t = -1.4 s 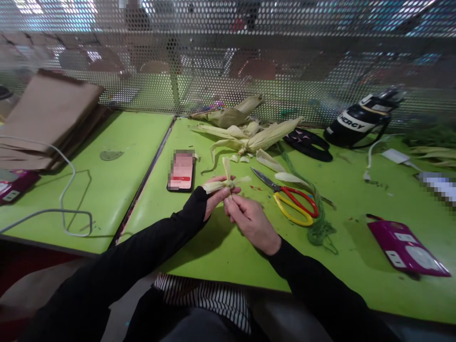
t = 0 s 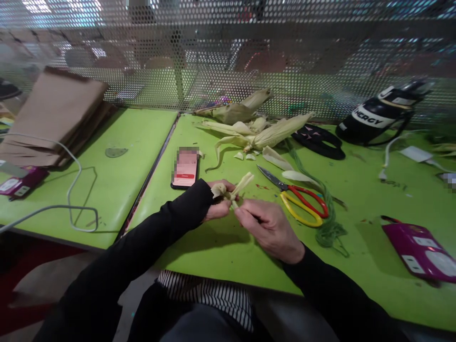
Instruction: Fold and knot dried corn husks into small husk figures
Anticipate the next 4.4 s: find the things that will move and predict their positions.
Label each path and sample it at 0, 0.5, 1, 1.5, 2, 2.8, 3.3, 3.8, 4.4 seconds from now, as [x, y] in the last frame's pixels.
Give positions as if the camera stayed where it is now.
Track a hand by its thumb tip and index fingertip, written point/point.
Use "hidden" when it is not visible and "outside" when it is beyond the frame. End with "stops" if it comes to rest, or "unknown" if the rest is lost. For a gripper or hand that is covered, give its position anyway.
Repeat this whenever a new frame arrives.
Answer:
knotted corn husk figure: [231, 196] [237, 197] [237, 200] [241, 209] [242, 197] [233, 195] [236, 199] [234, 189] [249, 195]
left hand: [231, 203]/[237, 199] [243, 204]/[238, 205] [246, 211]/[249, 208] [249, 212]/[257, 214] [243, 191]/[249, 206] [230, 201]/[236, 191] [241, 200]/[242, 195] [233, 191]/[242, 185] [243, 192]/[230, 211]
right hand: [236, 208]/[255, 228] [239, 190]/[239, 197] [235, 195]/[239, 194] [238, 193]/[241, 200] [245, 187]/[245, 179] [235, 199]/[237, 207] [238, 199]/[248, 216] [236, 194]/[239, 208] [233, 204]/[234, 201]

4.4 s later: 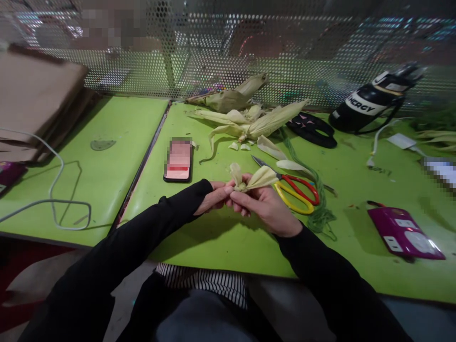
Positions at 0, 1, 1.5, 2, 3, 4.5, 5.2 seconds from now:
knotted corn husk figure: [244, 184] [242, 184] [229, 183] [230, 185] [235, 199] [236, 189] [238, 198]
left hand: [238, 182]/[225, 202] [238, 189]/[233, 167] [234, 183]/[234, 179] [233, 190]/[235, 185] unknown
right hand: [228, 194]/[229, 192] [239, 178]/[227, 177] [231, 179]/[230, 174] [239, 178]/[236, 176] [233, 188]/[233, 190] [237, 197]/[244, 193] [235, 192]/[248, 209]

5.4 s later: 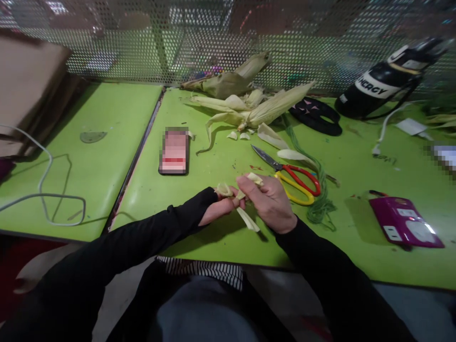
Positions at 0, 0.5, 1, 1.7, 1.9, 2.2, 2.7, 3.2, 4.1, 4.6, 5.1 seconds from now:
knotted corn husk figure: [236, 197] [233, 197] [238, 199] [236, 190] [235, 186] [228, 178] [223, 168] [222, 164] [228, 167] [235, 174] [225, 170]
left hand: [243, 197]/[242, 208] [243, 196]/[245, 199] [244, 200]/[250, 203] [238, 191]/[244, 201] [238, 189]/[245, 197] [225, 168]/[238, 175] [217, 173]/[232, 162] [223, 166]/[229, 155] [229, 170]/[225, 157] [225, 178]/[232, 180] [229, 174]/[231, 170]
right hand: [235, 176]/[242, 201] [229, 187]/[233, 190] [232, 177]/[234, 189] [235, 175]/[236, 176] [231, 179]/[236, 177] [250, 169]/[249, 154] [235, 178]/[229, 172] [226, 184]/[214, 180] [228, 175]/[230, 170] [234, 177]/[237, 173] [228, 179]/[230, 185]

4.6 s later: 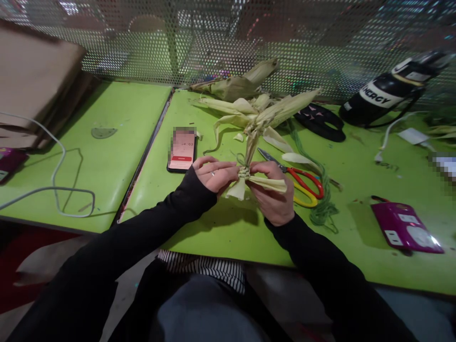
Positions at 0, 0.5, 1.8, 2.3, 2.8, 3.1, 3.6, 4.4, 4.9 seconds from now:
knotted corn husk figure: [244, 174] [233, 169] [230, 168] [232, 170] [232, 171] [233, 167] [231, 166] [235, 168] [235, 173]
left hand: [234, 177]/[240, 179] [237, 174]/[238, 170] [236, 167]/[238, 170] [238, 174]/[239, 170] [241, 183]/[236, 170] [243, 177]/[237, 163] [235, 163]/[238, 163] [236, 170]/[238, 168] [236, 171]/[235, 177]
right hand: [242, 176]/[245, 173] [236, 178]/[237, 185] [229, 183]/[226, 181] [234, 181]/[236, 182] [235, 174]/[241, 178] [237, 173]/[240, 170] [248, 172]/[243, 165] [238, 172]/[242, 188] [242, 167]/[244, 184]

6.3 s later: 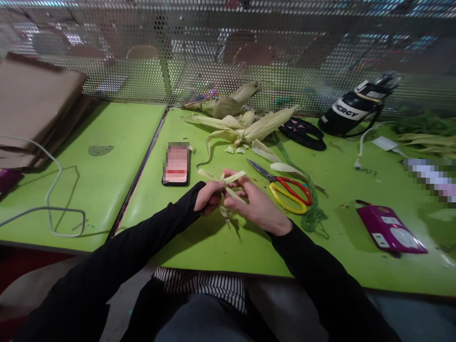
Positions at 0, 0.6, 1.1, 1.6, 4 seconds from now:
knotted corn husk figure: [224, 185] [226, 183] [227, 185] [234, 182] [195, 177]
long pale corn husk leaf: [285, 168] [285, 168] [285, 168] [285, 168] [298, 148]
left hand: [224, 179]/[219, 197] [229, 190]/[234, 190] [234, 188]/[233, 188] [214, 192]/[232, 185] [203, 176]/[197, 151]
right hand: [223, 196]/[221, 173] [231, 182]/[230, 183] [236, 185]/[230, 183] [243, 184]/[236, 181] [299, 134]/[304, 128]

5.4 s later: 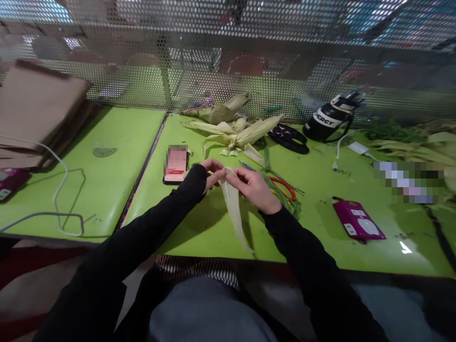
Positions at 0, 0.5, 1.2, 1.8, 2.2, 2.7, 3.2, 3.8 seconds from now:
knotted corn husk figure: [187, 176] [186, 175] [187, 174] [188, 174] [189, 175] [192, 166] [194, 181] [191, 171]
long pale corn husk leaf: [232, 204] [232, 213] [230, 205] [225, 181] [229, 185] [220, 179] [230, 202] [222, 174]
torn corn husk strip: hidden hidden hidden hidden hidden [309, 148] [300, 167] [300, 167]
left hand: [230, 174]/[223, 174] [231, 177]/[224, 180] [231, 170]/[221, 165] [227, 180]/[223, 183] [225, 187]/[219, 189] [228, 179]/[226, 182] [236, 199]/[234, 202] [230, 180]/[224, 181]
right hand: [225, 175]/[230, 182] [226, 178]/[228, 180] [234, 175]/[233, 171] [225, 181]/[229, 183] [228, 183]/[231, 189] [297, 156]/[301, 160] [226, 175]/[228, 178] [256, 173]/[259, 177]

